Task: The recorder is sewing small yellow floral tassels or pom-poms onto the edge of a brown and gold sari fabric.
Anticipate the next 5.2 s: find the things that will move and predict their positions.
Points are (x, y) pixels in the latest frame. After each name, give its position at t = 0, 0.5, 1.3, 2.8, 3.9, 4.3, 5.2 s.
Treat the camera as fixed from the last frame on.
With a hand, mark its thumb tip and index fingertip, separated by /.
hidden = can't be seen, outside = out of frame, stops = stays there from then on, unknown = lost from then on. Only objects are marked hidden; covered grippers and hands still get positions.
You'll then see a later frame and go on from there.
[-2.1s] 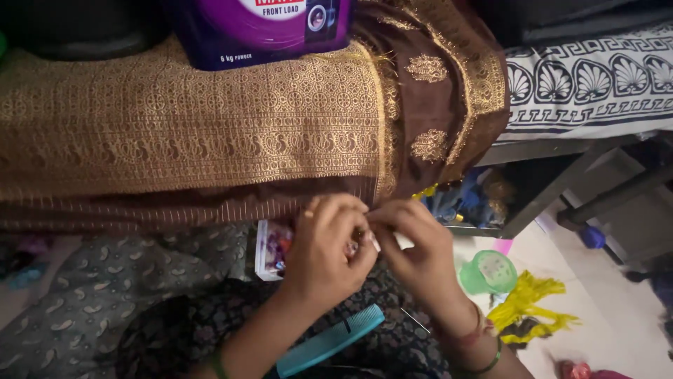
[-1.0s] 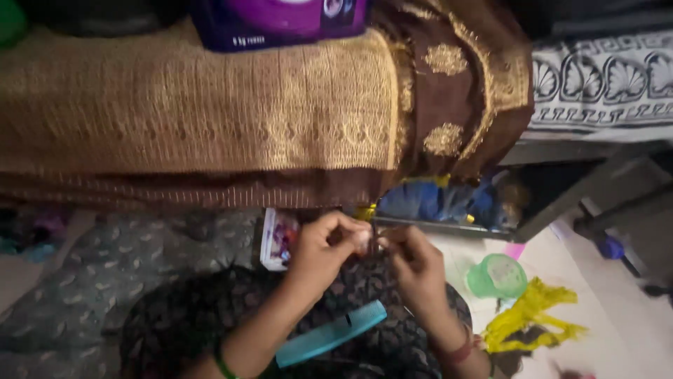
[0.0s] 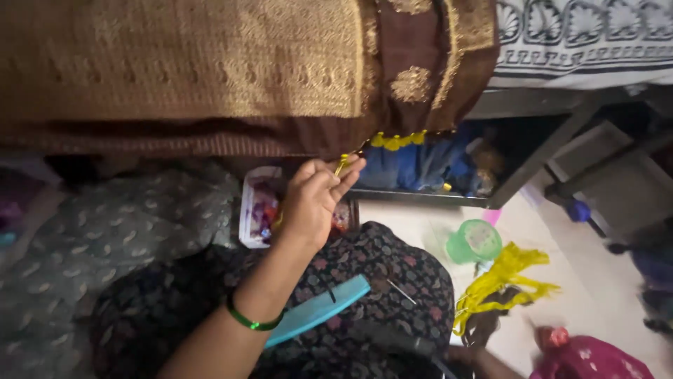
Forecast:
black-handled scissors: (381, 306) (416, 235) (457, 205) hidden hidden hidden (364, 348)
needle with short yellow thread tuft: hidden (337, 182) hidden (331, 223) (428, 233) (455, 267) (385, 303)
left hand: (332, 173)/(332, 173) (331, 187)/(327, 188) (343, 171)/(348, 172) (322, 218)/(332, 217) (347, 162)/(352, 167) (341, 163)/(344, 169) (267, 240)/(274, 236)

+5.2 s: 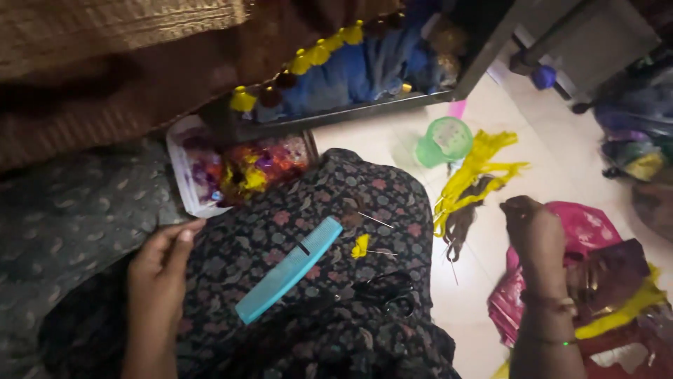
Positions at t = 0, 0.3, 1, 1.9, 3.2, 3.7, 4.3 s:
turquoise comb: (289, 270) (289, 270) (289, 270) (289, 270) (289, 270) (289, 270) (280, 295)
long yellow thread bundle: hidden hidden hidden (448, 205) (388, 249) (233, 285) (383, 89)
left hand: (189, 231)/(198, 223) (209, 230)/(218, 222) (229, 242)/(240, 237) (244, 258)/(251, 250) (234, 283)/(235, 272) (246, 205)/(263, 193) (412, 42)/(415, 35)
right hand: (502, 206)/(505, 205) (459, 261)/(466, 264) (428, 213)/(431, 211) (457, 201)/(452, 186) (601, 149)/(599, 140) (331, 210)/(329, 190) (297, 296)/(294, 289)

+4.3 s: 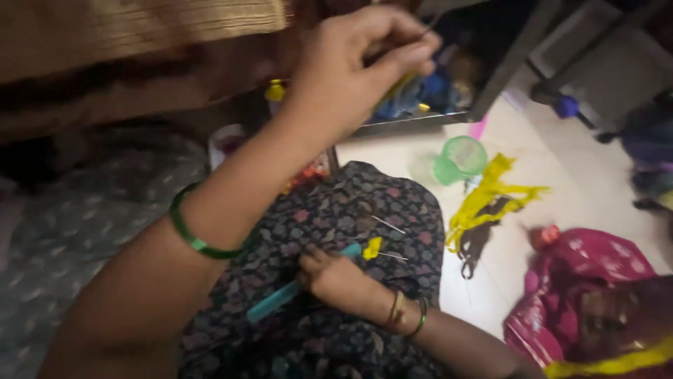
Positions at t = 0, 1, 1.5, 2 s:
turquoise comb: (298, 286) (445, 201) (426, 189) (411, 201)
long yellow thread bundle: (397, 89) (390, 219) (371, 216) (368, 218)
left hand: (423, 49)/(427, 44) (338, 235)/(340, 239) (313, 232)/(315, 237) (305, 231)/(308, 236)
right hand: (313, 284)/(311, 278) (453, 219)/(459, 210) (451, 213)/(454, 208) (443, 216)/(446, 208)

